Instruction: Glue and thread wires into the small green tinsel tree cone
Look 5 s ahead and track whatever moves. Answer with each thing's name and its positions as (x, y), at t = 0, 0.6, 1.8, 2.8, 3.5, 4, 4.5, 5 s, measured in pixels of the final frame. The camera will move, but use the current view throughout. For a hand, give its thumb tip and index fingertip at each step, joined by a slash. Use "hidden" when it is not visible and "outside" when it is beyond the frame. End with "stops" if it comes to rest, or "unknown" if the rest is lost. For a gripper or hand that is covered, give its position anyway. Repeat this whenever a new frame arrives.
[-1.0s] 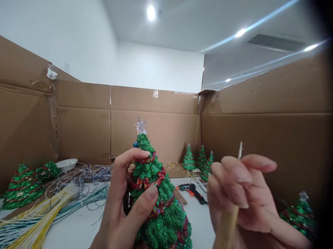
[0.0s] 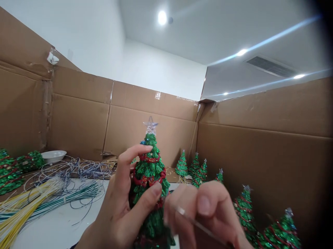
green tinsel tree with star: (151, 190) (156, 191) (157, 194) (160, 195) (160, 197) (152, 196) (145, 193) (142, 189)
wooden-handled awl: (219, 239) (196, 209) (206, 209) (210, 212) (211, 204) (206, 193) (186, 200) (165, 188)
left hand: (153, 181)/(147, 149) (163, 190)/(163, 156) (164, 191)/(166, 161) (167, 196)/(166, 163) (166, 200)/(164, 164) (160, 202)/(155, 162) (151, 186)/(153, 156) (148, 179)/(147, 151)
right hand: (204, 229)/(190, 215) (185, 189)/(172, 210) (189, 187)/(194, 216) (184, 188)/(191, 215) (200, 184)/(201, 211) (209, 193)/(207, 193) (193, 184)/(181, 171) (162, 189)/(161, 191)

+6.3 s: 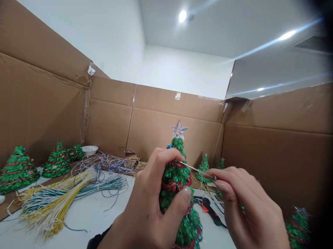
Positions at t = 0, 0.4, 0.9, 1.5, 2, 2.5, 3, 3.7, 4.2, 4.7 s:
green tinsel tree with star: (178, 190) (179, 192) (180, 199) (181, 200) (181, 203) (182, 204) (184, 205) (183, 206) (189, 209) (190, 218)
wooden-handled awl: (216, 179) (220, 184) (221, 182) (222, 183) (221, 189) (217, 190) (217, 186) (219, 191) (220, 185) (225, 180)
left hand: (183, 188)/(184, 162) (186, 191)/(187, 164) (189, 194)/(191, 166) (191, 193)/(191, 166) (192, 195)/(193, 169) (192, 196)/(195, 171) (193, 196)/(195, 172) (192, 197)/(194, 173) (198, 203)/(200, 177) (199, 204)/(194, 174)
right hand: (216, 182)/(207, 180) (215, 185)/(211, 182) (215, 183)/(215, 181) (220, 186)/(217, 186) (212, 189)/(214, 189) (207, 189)/(205, 185) (208, 185)/(204, 177) (209, 189)/(209, 186) (209, 183)/(211, 187) (220, 183)/(222, 183)

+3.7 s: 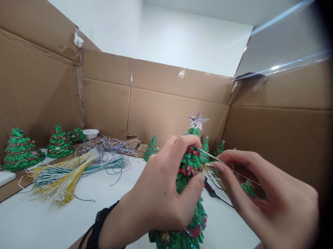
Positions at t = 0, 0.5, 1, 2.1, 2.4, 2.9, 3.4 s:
green tinsel tree with star: (188, 183) (194, 185) (197, 194) (200, 189) (200, 187) (190, 168) (190, 165)
wooden-handled awl: (229, 168) (229, 163) (238, 157) (223, 139) stops
left hand: (198, 174)/(202, 150) (205, 180)/(208, 154) (208, 181)/(203, 151) (204, 173)/(202, 147) (204, 172)/(199, 135) (196, 168)/(191, 124) (192, 171)/(183, 132)
right hand: (217, 166)/(217, 163) (216, 161)/(219, 165) (231, 160)/(235, 160) (223, 139)/(215, 137) (229, 141)/(219, 139) (224, 141)/(215, 141) (225, 145)/(216, 141)

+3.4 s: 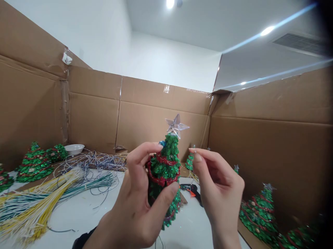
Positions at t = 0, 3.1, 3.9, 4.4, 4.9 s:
green tinsel tree with star: (165, 178) (149, 168) (176, 175) (184, 171) (143, 209)
left hand: (169, 183)/(158, 149) (157, 165)/(151, 142) (168, 163)/(160, 138) (166, 194)/(171, 205) unknown
right hand: (196, 157)/(189, 153) (159, 172)/(156, 157) (189, 141)/(180, 147) (206, 140)/(190, 146) (131, 183)/(135, 185)

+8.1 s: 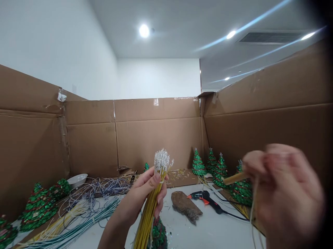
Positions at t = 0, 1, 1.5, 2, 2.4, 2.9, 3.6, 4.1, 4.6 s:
wooden-handled awl: hidden hidden (208, 171) hidden hidden hidden hidden (217, 182) hidden
large bundle of yellow and white wires: (152, 201) (161, 203) (168, 212) (154, 204) (155, 205) (160, 205) (164, 202) (159, 214) (150, 207)
small bunch of yellow and white wires: hidden (193, 199) (220, 179) (204, 193) (190, 205) (186, 202) (185, 198) (230, 177) (215, 183)
left hand: (161, 173)/(166, 181) (166, 173)/(171, 185) (183, 189)/(181, 198) (159, 172)/(166, 179) (160, 175)/(169, 181) (168, 174)/(175, 177) (169, 169)/(173, 176) (177, 188)/(174, 197) (161, 179)/(163, 186)

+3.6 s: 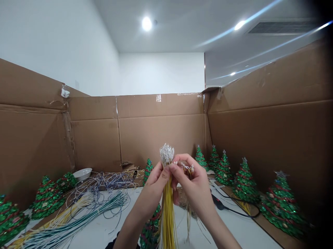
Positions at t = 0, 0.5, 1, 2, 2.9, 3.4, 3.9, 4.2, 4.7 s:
wooden-handled awl: hidden (222, 178) hidden hidden hidden hidden (237, 181) (218, 181) hidden
large bundle of yellow and white wires: (167, 197) (162, 208) (154, 201) (163, 199) (167, 206) (167, 213) (160, 209) (159, 202) (158, 203)
small bunch of yellow and white wires: (188, 194) (236, 174) (220, 180) (187, 192) (216, 178) (256, 174) (251, 185) (249, 185) (205, 196)
left hand: (172, 165)/(176, 172) (180, 183)/(177, 192) (164, 174)/(166, 181) (169, 168)/(174, 179) (181, 178)/(180, 188) (187, 193)/(180, 202) (176, 185)/(177, 195) (167, 179)/(175, 186) (162, 178)/(173, 189)
right hand: (169, 164)/(172, 166) (249, 145)/(249, 158) unknown

